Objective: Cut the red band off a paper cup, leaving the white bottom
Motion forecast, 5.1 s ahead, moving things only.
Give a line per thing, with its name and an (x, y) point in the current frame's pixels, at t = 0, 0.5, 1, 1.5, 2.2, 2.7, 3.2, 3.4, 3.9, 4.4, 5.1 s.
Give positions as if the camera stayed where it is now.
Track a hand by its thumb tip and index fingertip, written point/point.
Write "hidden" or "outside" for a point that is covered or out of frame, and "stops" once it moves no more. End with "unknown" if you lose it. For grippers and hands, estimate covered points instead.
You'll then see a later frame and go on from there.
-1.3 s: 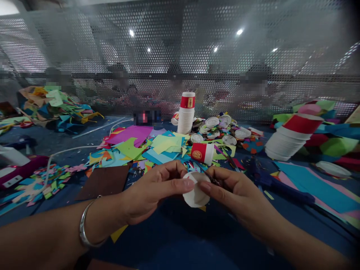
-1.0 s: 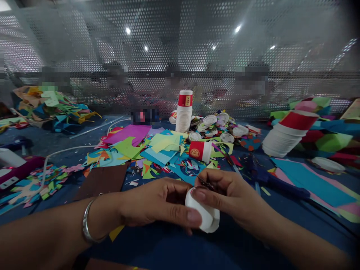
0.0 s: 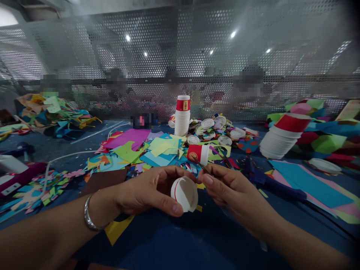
white paper cup bottom: (184, 194) (179, 175) (179, 171) (179, 172) (178, 169) (179, 172) (178, 174) (174, 175) (181, 207) (182, 210) (182, 190)
small thread snips: (206, 172) (196, 175) (192, 180) (193, 186) (193, 183) hidden hidden hidden (196, 186) (201, 187) (193, 183)
left hand: (186, 216)/(193, 180) (185, 195)/(185, 165) (178, 182)/(186, 160) (177, 185)/(188, 165) (179, 181)/(182, 159) (174, 186)/(185, 165) (178, 177)/(184, 174) (177, 175)/(180, 174) (185, 209)/(178, 209) (188, 214)/(183, 213) (187, 191)/(182, 196)
right hand: (199, 175)/(203, 186) (198, 173)/(201, 189) (190, 185)/(201, 200) (190, 187)/(200, 204) (193, 187)/(208, 205) (195, 183)/(205, 203) (198, 181)/(207, 203) (199, 178)/(206, 199) (184, 194)/(191, 198) (186, 198)/(195, 203) (190, 189)/(197, 197)

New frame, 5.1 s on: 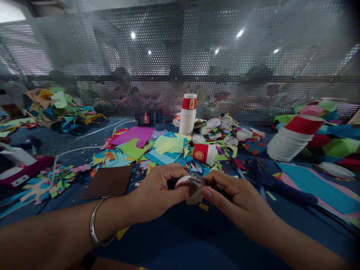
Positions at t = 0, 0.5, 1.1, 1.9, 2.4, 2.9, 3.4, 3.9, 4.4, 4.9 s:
white paper cup bottom: (190, 189) (191, 194) (190, 191) (189, 186) (190, 193) (190, 191) (180, 202) (180, 206) stops
small thread snips: (201, 182) (203, 188) (202, 185) (201, 182) (201, 185) (202, 184) (203, 182) (210, 188) (207, 192) hidden
left hand: (195, 190)/(189, 194) (197, 195)/(192, 202) (200, 192)/(193, 190) (191, 188)/(187, 193) (196, 193)/(189, 200) (197, 187)/(191, 175) (190, 192)/(183, 186) (180, 171)/(183, 174) (191, 171)/(186, 172) (195, 186)/(194, 177)
right hand: (198, 188)/(205, 197) (200, 193)/(213, 207) (208, 176)/(217, 193) (199, 187)/(205, 198) (197, 190)/(210, 205) (204, 173)/(212, 190) (196, 183)/(210, 197) (196, 187)/(212, 198) (201, 191)/(211, 194) (197, 189)/(197, 195)

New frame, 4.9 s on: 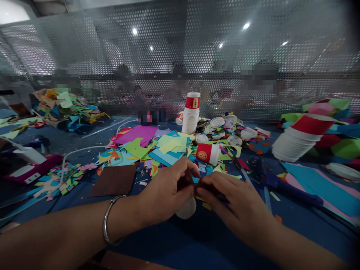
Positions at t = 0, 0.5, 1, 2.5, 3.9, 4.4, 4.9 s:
red and white paper cup: (208, 154) (208, 154) (208, 154) (218, 156) hidden (315, 124) (306, 129)
left hand: (199, 186)/(198, 178) (201, 185)/(198, 177) (201, 173)/(204, 181) (190, 166)/(187, 167) (179, 157)/(182, 150) (170, 145)/(168, 138) (147, 132)/(147, 130)
right hand: (201, 190)/(201, 195) (205, 183)/(203, 191) (204, 175)/(204, 186) (224, 155)/(226, 158) unknown

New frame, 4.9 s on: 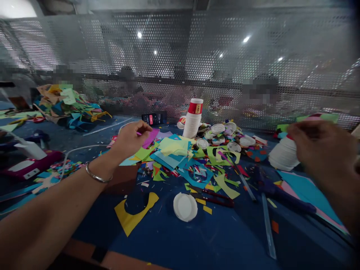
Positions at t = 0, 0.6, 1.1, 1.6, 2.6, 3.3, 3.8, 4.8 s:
small thread snips: (215, 198) (215, 198) (217, 198) (219, 193) (218, 191) (221, 188) (216, 189) (220, 190)
brown paper square: (121, 180) (121, 180) (121, 180) (121, 179) (120, 147) (173, 145) (127, 179) (124, 185)
left hand: (151, 133)/(152, 132) (133, 145)/(133, 145) (124, 169)/(126, 158) (121, 190)/(129, 172) (119, 150)/(120, 142) (173, 145)/(171, 139) (132, 173)/(135, 167) (151, 144)/(144, 141)

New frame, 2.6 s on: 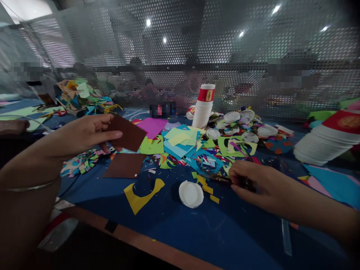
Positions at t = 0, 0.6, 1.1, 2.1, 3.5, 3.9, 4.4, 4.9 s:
small thread snips: (226, 180) (229, 177) (223, 178) (229, 179) (263, 151) (260, 155) (253, 154) (259, 156)
brown paper square: (126, 133) (179, 133) (135, 165) (133, 171) stops
magenta paper sheet: (152, 126) (152, 126) (152, 126) (158, 123) (145, 123) (150, 120) (145, 128) (145, 128)
left hand: (125, 137)/(127, 130) (179, 133)/(178, 128) (138, 159)/(142, 154) (159, 134)/(152, 131) (156, 129)/(152, 123) (151, 127)/(148, 124) (207, 157)/(205, 152) (210, 141)/(210, 137)
right hand: (233, 187)/(239, 188) (232, 184)/(232, 180) (234, 185)/(221, 175) (234, 188)/(225, 182) (252, 154)/(254, 156) (247, 158)/(250, 158) (247, 161)/(247, 160) (247, 162)/(247, 160)

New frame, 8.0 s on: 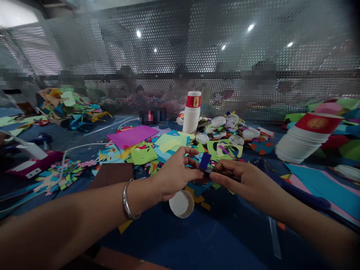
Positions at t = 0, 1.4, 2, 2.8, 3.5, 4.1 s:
small thread snips: (211, 172) (219, 166) (223, 165) (226, 159) (213, 168) (211, 167)
small dark blue paper piece: (205, 163) (210, 168) (209, 165) (194, 159) (197, 159) (204, 165)
left hand: (208, 175)/(198, 153) (208, 169)/(201, 162) (208, 163)/(203, 166) (197, 161)/(191, 149) (204, 163)/(198, 162) (217, 169)/(205, 170)
right hand: (209, 175)/(214, 181) (209, 175)/(212, 174) (212, 174)/(222, 179) (217, 165)/(221, 169) (210, 172)/(211, 172) (211, 174)/(214, 179)

